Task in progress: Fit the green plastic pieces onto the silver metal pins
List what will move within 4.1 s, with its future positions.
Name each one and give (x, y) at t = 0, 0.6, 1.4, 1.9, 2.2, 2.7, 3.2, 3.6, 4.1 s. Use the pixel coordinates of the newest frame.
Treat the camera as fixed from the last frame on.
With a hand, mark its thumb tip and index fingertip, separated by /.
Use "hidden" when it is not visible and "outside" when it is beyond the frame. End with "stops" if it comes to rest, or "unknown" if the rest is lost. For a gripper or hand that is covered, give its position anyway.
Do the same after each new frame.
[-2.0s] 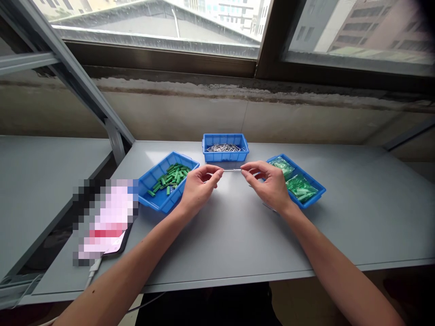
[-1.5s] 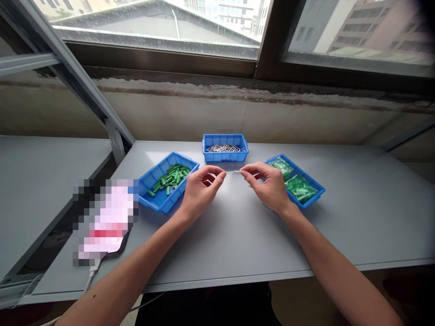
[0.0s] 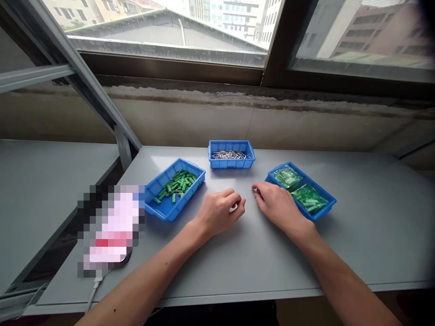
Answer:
silver metal pin: (254, 189) (247, 186) (241, 179) (241, 180) (241, 180) (238, 179) (239, 181) (232, 149) hidden
left hand: (242, 201)/(238, 209) (241, 195)/(242, 195) (233, 184)/(234, 186) (233, 184)/(234, 184) (233, 185)/(233, 184) (231, 183)/(231, 184) (232, 184)/(232, 185) (231, 184)/(232, 190) (232, 187)/(233, 194)
right hand: (259, 193)/(254, 192) (253, 179)/(248, 179) (255, 183)/(248, 175) (254, 181)/(248, 180) (253, 182)/(246, 179) (250, 184)/(244, 177) (251, 186)/(247, 188) (242, 154)/(241, 153) (253, 193)/(250, 198)

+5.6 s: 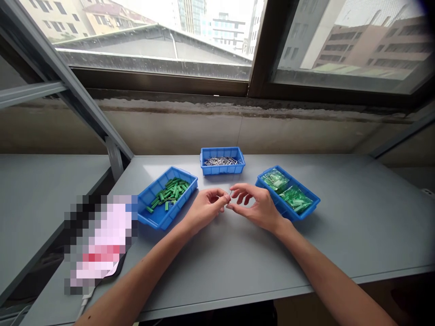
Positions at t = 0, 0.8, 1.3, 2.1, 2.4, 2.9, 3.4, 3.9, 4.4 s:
silver metal pin: (228, 200) (232, 192) (232, 190) (253, 192) (245, 194) (227, 189) (229, 196) (232, 195) (232, 188)
left hand: (232, 196)/(230, 204) (232, 193)/(231, 198) (233, 194)/(231, 193) (234, 196)/(233, 205) (234, 196)/(233, 204) (229, 194)/(229, 195) (231, 196)/(232, 199) (236, 198)/(235, 203) (228, 190)/(228, 190)
right hand: (230, 205)/(230, 192) (236, 196)/(235, 192) (238, 194)/(237, 194) (255, 200)/(256, 199) (253, 198)/(252, 201) (229, 198)/(228, 201) (229, 208)/(226, 187) (231, 205)/(233, 186) (241, 190)/(239, 190)

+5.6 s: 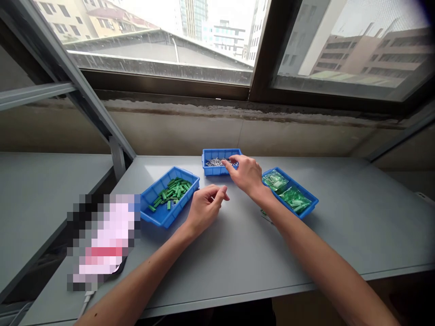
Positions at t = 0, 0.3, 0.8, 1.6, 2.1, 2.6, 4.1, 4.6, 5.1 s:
silver metal pin: hidden (264, 218) (259, 217) (227, 184) (228, 184) (228, 184) (229, 185) (228, 184) hidden
left hand: (228, 189)/(229, 202) (225, 187)/(226, 202) (225, 187)/(226, 203) (230, 190)/(229, 196) (227, 188)/(225, 197) (225, 185)/(224, 187) (225, 187)/(225, 186) (225, 186)/(225, 188) (225, 185)/(227, 195)
right hand: (227, 161)/(229, 165) (255, 199)/(252, 197) (267, 218)/(258, 216) (232, 192)/(230, 173) (231, 192)/(228, 179) (237, 185)/(234, 184) (236, 188)/(234, 183) (236, 187)/(234, 188) (235, 154)/(234, 155)

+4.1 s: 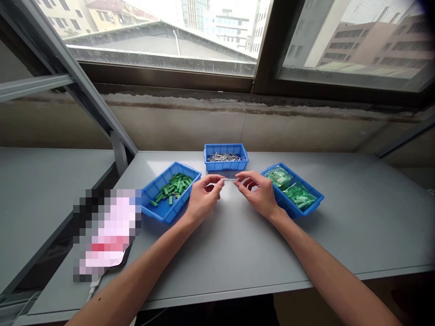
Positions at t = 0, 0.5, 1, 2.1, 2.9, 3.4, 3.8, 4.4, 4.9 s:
green plastic piece: hidden hidden (266, 208) (231, 182) (231, 184) (231, 183) (231, 183) (232, 188) (233, 187)
left hand: (227, 181)/(226, 181) (227, 181)/(226, 183) (226, 179)/(229, 190) (233, 190)/(234, 187) (233, 189)/(234, 193) (231, 187)/(229, 187) (231, 187)/(230, 185) (231, 190)/(235, 187) (231, 190)/(235, 187)
right hand: (237, 183)/(236, 178) (238, 182)/(236, 183) (237, 148)/(236, 149) (235, 185)/(234, 183) (234, 191)/(229, 182) (237, 187)/(234, 185) (237, 186)/(235, 184) (235, 191)/(229, 186) (236, 189)/(230, 187)

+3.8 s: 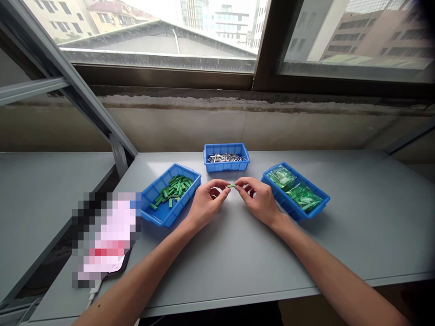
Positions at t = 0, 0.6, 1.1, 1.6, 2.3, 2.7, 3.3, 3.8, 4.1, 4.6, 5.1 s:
green plastic piece: (232, 186) (233, 191) (233, 190) (230, 188) (190, 178) hidden hidden hidden hidden hidden hidden
green plastic piece: hidden hidden hidden hidden (277, 212) (277, 214) (276, 217) (275, 219) (229, 187) (233, 193) (232, 194)
right hand: (238, 188)/(236, 186) (236, 193)/(230, 188) (237, 192)/(231, 189) (237, 190)/(233, 188) (198, 178)/(195, 176) (251, 196)/(247, 193) (278, 218)/(275, 215) (282, 224)/(275, 215) (240, 195)/(233, 186) (237, 196)/(230, 187) (237, 198)/(232, 193)

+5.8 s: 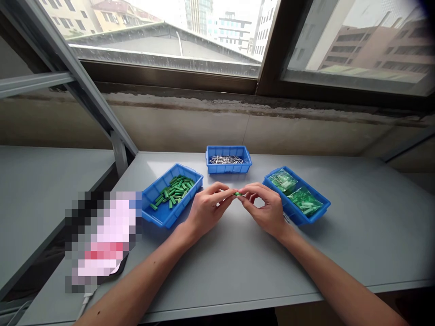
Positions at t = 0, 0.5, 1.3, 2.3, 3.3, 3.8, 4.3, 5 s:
green plastic piece: (237, 194) (236, 191) (237, 197) (196, 175) hidden hidden hidden hidden
left hand: (232, 198)/(238, 193) (231, 196)/(235, 192) (231, 199)/(235, 197) (230, 207)/(229, 212) (233, 203)/(227, 214) (232, 199)/(233, 198) (232, 198)/(237, 198) (231, 198)/(233, 195)
right hand: (241, 198)/(239, 195) (241, 195)/(239, 192) (240, 201)/(236, 198) (206, 176)/(205, 177) (275, 219)/(273, 224) (236, 197)/(234, 195) (239, 201)/(232, 198) (243, 197)/(240, 194)

